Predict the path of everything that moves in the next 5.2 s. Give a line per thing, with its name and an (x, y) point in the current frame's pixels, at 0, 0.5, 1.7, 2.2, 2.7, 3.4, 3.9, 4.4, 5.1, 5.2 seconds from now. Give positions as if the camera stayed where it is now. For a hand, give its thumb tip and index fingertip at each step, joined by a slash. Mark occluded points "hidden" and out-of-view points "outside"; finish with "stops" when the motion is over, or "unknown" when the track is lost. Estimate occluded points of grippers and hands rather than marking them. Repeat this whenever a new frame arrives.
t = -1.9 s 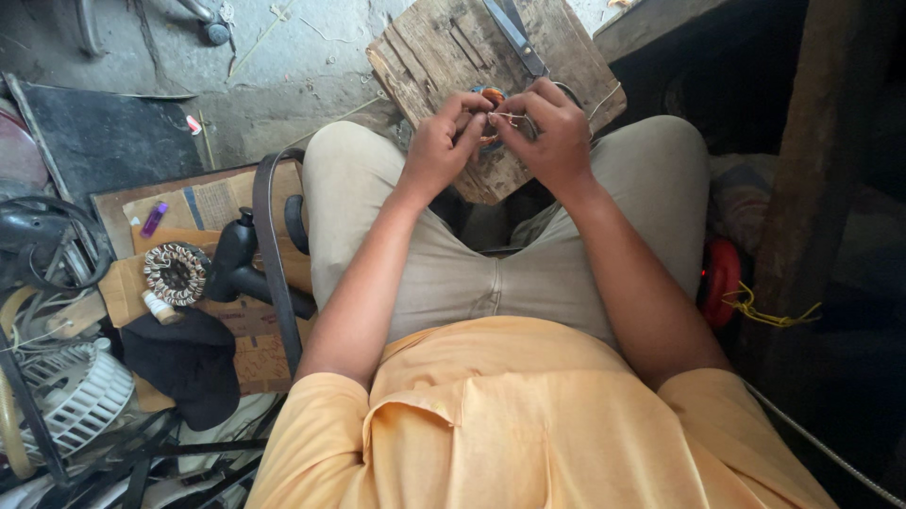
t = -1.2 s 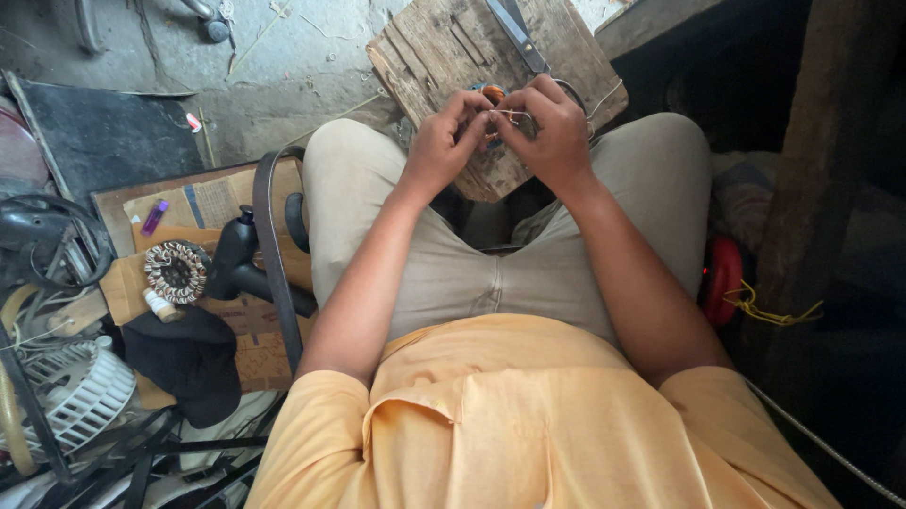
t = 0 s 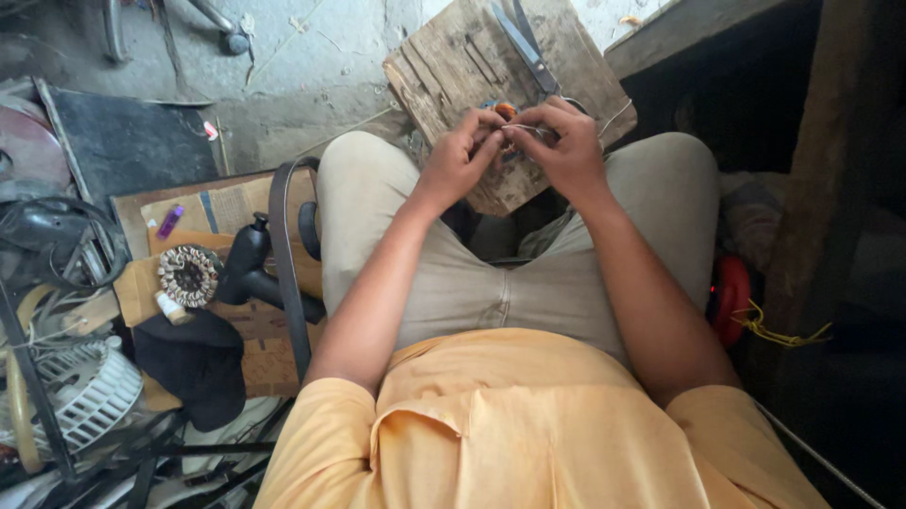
left hand: (499, 136)/(501, 126) (498, 130)/(497, 126) (493, 128)/(491, 129) (488, 121)/(491, 127) (493, 126)/(494, 129) (501, 143)/(499, 135) (501, 142)/(500, 135) (500, 138)/(499, 133) (492, 128)/(494, 128) (494, 130)/(494, 129)
right hand: (510, 131)/(515, 122) (508, 139)/(516, 131) (511, 139)/(514, 132) (511, 135)/(514, 131) (518, 128)/(520, 117) (527, 129)/(520, 105) (528, 118)/(526, 109) (520, 125)/(525, 115) (513, 134)/(519, 121) (514, 133)/(519, 121)

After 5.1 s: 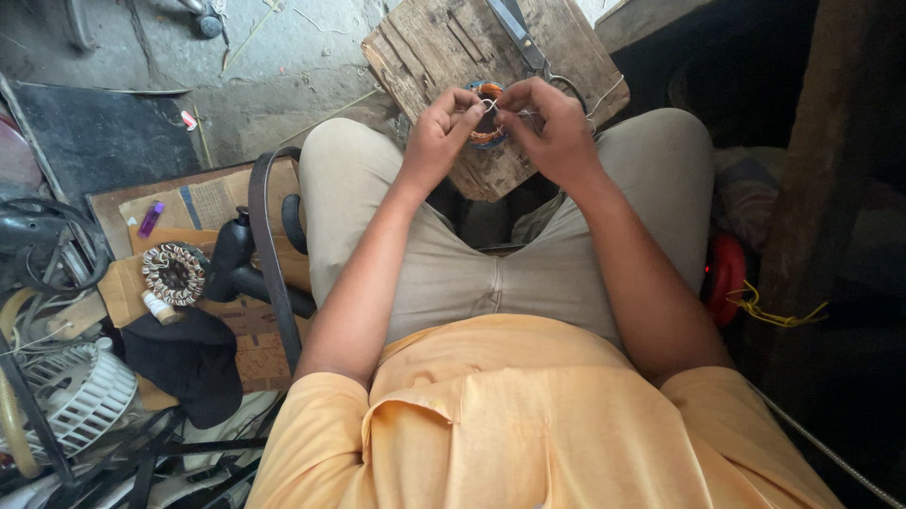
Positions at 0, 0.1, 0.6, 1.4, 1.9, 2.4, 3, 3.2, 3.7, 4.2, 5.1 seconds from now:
thin white sleeved wire: (494, 103) (494, 104) (494, 110) (498, 114) (500, 116) (502, 111) (499, 110) (497, 111) (492, 122) (499, 111) (489, 115)
left hand: (477, 110)/(480, 110) (479, 112)/(480, 111) (487, 119)/(485, 114) (492, 121)/(482, 110) (489, 120)/(479, 110) (490, 121)/(487, 108) (486, 119)/(483, 109) (480, 116)/(477, 106) (469, 102)/(468, 100) (492, 121)/(471, 84) (477, 111)/(478, 102)
right hand: (500, 116)/(505, 103) (500, 115)/(505, 102) (499, 116)/(502, 104) (504, 114)/(504, 112) (508, 115)/(505, 115) (507, 109)/(505, 110) (505, 110)/(499, 114) (502, 112)/(498, 113) (501, 124)/(503, 126) (509, 113)/(506, 114) (494, 133)/(496, 136)

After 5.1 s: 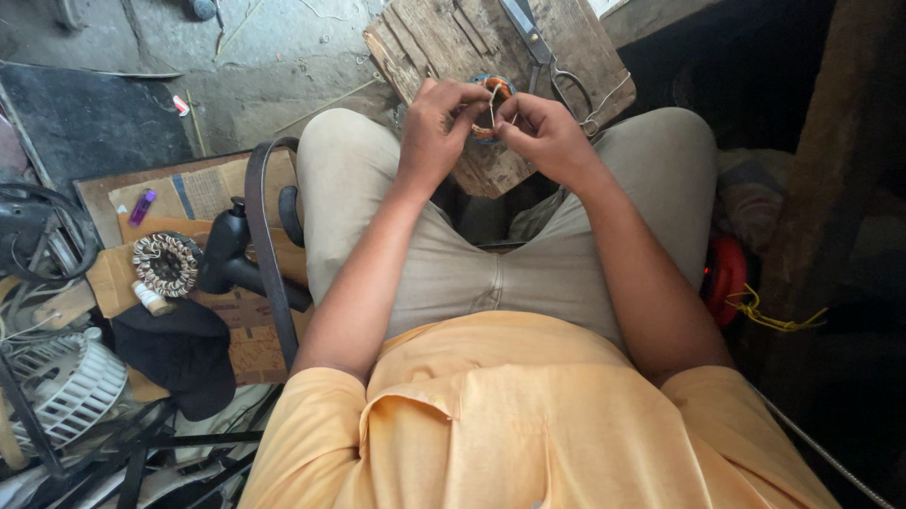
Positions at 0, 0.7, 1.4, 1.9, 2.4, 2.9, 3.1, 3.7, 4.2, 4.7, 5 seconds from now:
thin white sleeved wire: (494, 109) (495, 116) (499, 95) (506, 93) (504, 96) (506, 106) (505, 114) (508, 111) (507, 119) (507, 113) (510, 105)
right hand: (498, 128)/(500, 131) (513, 132)/(512, 138) (510, 104)/(509, 97) (509, 100)/(510, 90) (508, 102)/(505, 88) (501, 110)/(504, 101) (496, 120)/(500, 109) (496, 110)/(502, 101) (495, 118)/(499, 108) (493, 111)/(498, 101) (497, 105)/(499, 93)

